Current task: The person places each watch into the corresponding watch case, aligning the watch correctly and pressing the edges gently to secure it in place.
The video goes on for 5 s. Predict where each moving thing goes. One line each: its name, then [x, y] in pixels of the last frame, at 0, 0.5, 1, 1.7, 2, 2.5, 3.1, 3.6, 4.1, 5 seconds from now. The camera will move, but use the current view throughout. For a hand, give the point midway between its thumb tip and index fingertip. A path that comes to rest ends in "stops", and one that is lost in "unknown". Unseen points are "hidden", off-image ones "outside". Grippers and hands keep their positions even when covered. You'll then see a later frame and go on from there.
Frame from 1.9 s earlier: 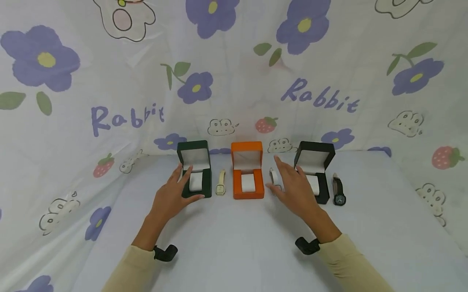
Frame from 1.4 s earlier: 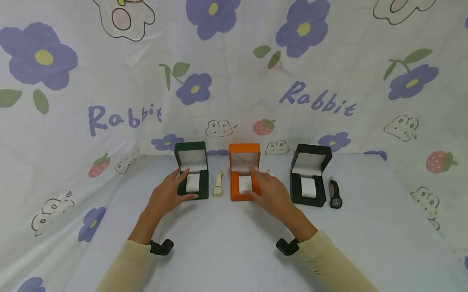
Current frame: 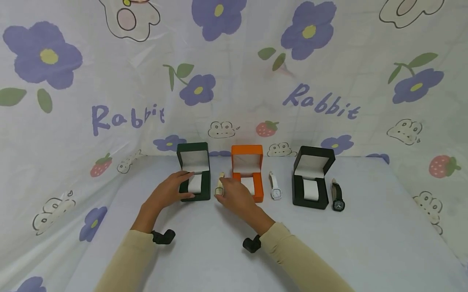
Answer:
cream strap watch with gold square face: [219, 191] [218, 189] [220, 181] [220, 180] [219, 181] [218, 181] [216, 189] [225, 189] [232, 187] [243, 184]
white watch pillow: [195, 183] [195, 183] [195, 184] [196, 184] [195, 184] [195, 183] [195, 182] [194, 180] [200, 179] [229, 189]
left hand: [201, 181] [200, 180] [199, 182] [202, 182] [202, 182] [202, 181] [202, 179] [200, 178] [206, 176] [233, 183]
right hand: [223, 184] [220, 187] [223, 187] [225, 189] [224, 189] [224, 189] [222, 188] [227, 181] [235, 178] [244, 175]

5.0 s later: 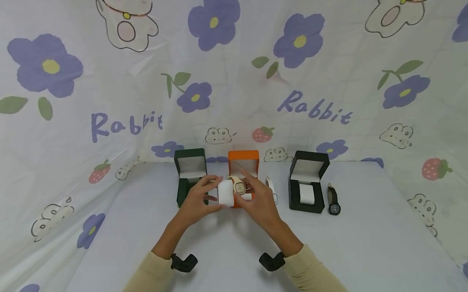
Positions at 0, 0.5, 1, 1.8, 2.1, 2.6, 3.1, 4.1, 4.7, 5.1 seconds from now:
cream strap watch with gold square face: [239, 187] [241, 189] [244, 189] [243, 189] [244, 189] [242, 189] [242, 190] [251, 198] stops
white watch pillow: [226, 193] [232, 194] [234, 194] [234, 192] [235, 192] [234, 192] [235, 193] [244, 199] stops
left hand: [229, 187] [236, 188] [238, 188] [237, 187] [237, 186] [237, 186] [239, 187] [244, 193] stops
right hand: [241, 179] [241, 186] [245, 184] [246, 186] [247, 185] [245, 186] [246, 187] [252, 195] stops

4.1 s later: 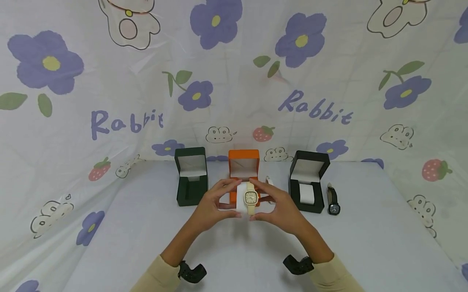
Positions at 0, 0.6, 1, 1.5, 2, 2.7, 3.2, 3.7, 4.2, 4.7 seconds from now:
cream strap watch with gold square face: [251, 197] [250, 197] [251, 198] [250, 197] [249, 198] [246, 196] [245, 196] [240, 194] [229, 191] [216, 188]
white watch pillow: [244, 199] [245, 199] [246, 199] [245, 198] [245, 199] [244, 197] [243, 197] [239, 196] [228, 194] [215, 190]
left hand: [244, 192] [245, 192] [246, 192] [245, 192] [245, 192] [244, 191] [243, 192] [238, 191] [229, 189] [216, 187]
right hand: [252, 194] [252, 194] [252, 194] [251, 194] [250, 194] [248, 192] [246, 192] [243, 191] [235, 190] [224, 187]

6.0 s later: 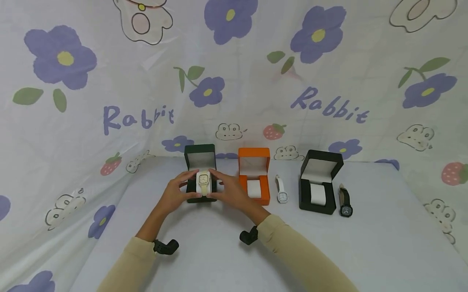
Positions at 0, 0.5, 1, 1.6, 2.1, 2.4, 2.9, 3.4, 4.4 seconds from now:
right hand: [214, 179] [211, 178] [211, 177] [211, 178] [211, 178] [211, 178] [218, 159] [218, 152] [215, 158]

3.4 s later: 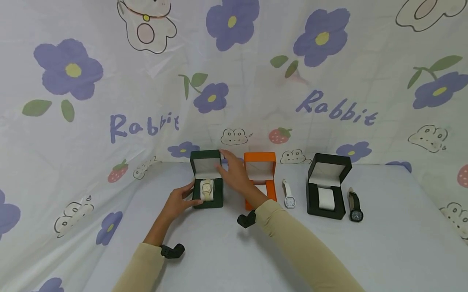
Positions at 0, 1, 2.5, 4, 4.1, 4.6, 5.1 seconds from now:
dark green watch box: [207, 179] [207, 185] [206, 189] stops
right hand: [223, 156] [220, 163] [218, 175] [219, 186] stops

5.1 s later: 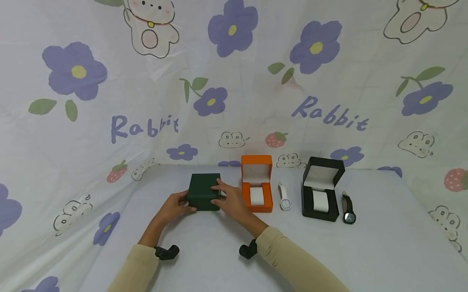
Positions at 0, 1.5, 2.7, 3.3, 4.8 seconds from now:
left hand: [202, 194] [203, 181] [233, 184] [242, 185] [257, 187]
right hand: [217, 190] [239, 185] [278, 178] [286, 179] [282, 198]

